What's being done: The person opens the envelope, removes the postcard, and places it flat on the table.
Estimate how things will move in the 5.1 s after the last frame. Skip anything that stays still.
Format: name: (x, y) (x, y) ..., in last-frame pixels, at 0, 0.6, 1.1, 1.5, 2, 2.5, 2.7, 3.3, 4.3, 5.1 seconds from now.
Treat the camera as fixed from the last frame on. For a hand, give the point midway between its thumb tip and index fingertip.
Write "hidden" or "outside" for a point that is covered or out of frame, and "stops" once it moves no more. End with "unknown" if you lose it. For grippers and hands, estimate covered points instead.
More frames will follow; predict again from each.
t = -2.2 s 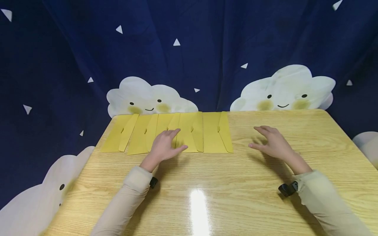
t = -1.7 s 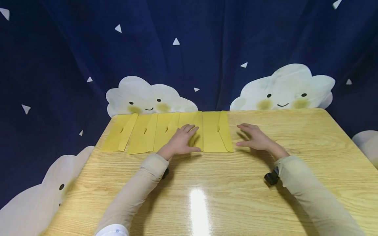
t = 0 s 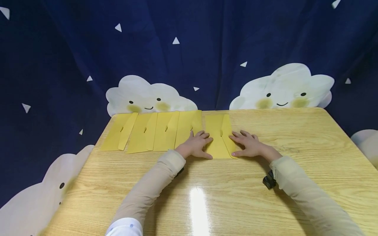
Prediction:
yellow envelope: (219, 136) (222, 141) (223, 147) (224, 151) (225, 157) (226, 162) stops

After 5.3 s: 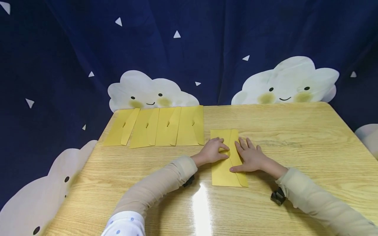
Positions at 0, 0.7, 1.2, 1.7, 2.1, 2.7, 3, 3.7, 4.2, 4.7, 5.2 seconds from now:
left hand: (231, 153) (231, 153) (231, 153) (231, 153) (231, 153) (230, 153) (230, 152) (232, 153) (236, 144) (238, 147) (244, 152)
right hand: (234, 154) (236, 153) (241, 151) (245, 152) (248, 157) stops

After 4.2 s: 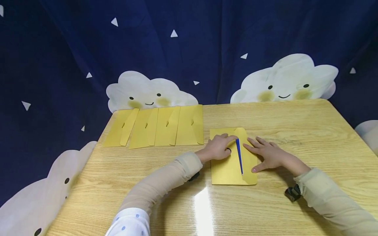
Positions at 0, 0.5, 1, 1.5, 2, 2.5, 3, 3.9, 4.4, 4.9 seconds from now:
left hand: (235, 143) (237, 146) (243, 151) (241, 149) stops

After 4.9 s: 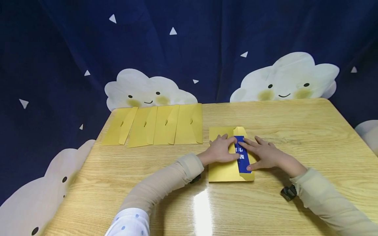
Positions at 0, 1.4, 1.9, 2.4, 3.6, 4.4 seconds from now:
blue postcard with white text: (242, 154) (246, 152) (248, 150) (250, 149) (257, 145) (261, 143)
right hand: (244, 156) (254, 153) (257, 152) (260, 151) (270, 143) (274, 141)

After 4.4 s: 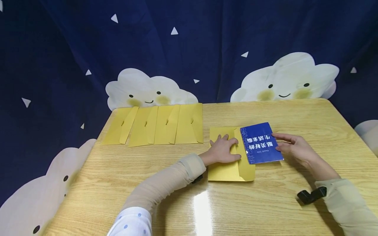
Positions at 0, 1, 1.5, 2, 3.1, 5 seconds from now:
yellow envelope: (227, 154) (228, 155) (228, 155) (228, 155) (234, 151) (257, 133)
blue postcard with white text: (261, 143) (267, 140) (271, 137) (276, 137) (286, 132) hidden
left hand: (241, 150) (233, 149) (223, 158) (222, 176) (230, 173) (256, 152)
right hand: (274, 140) (280, 137) (286, 137) (292, 136) (301, 131) unknown

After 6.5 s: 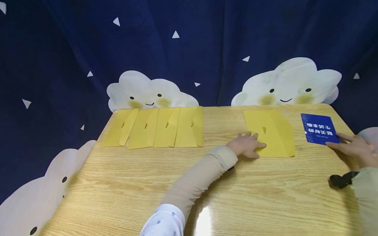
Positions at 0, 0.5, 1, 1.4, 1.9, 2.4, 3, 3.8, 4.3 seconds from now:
yellow envelope: (268, 132) (271, 131) (277, 127) (281, 127) stops
right hand: (338, 137) (340, 134) (340, 131) (342, 131) (343, 129) (336, 123) (319, 129) (298, 137) (286, 140)

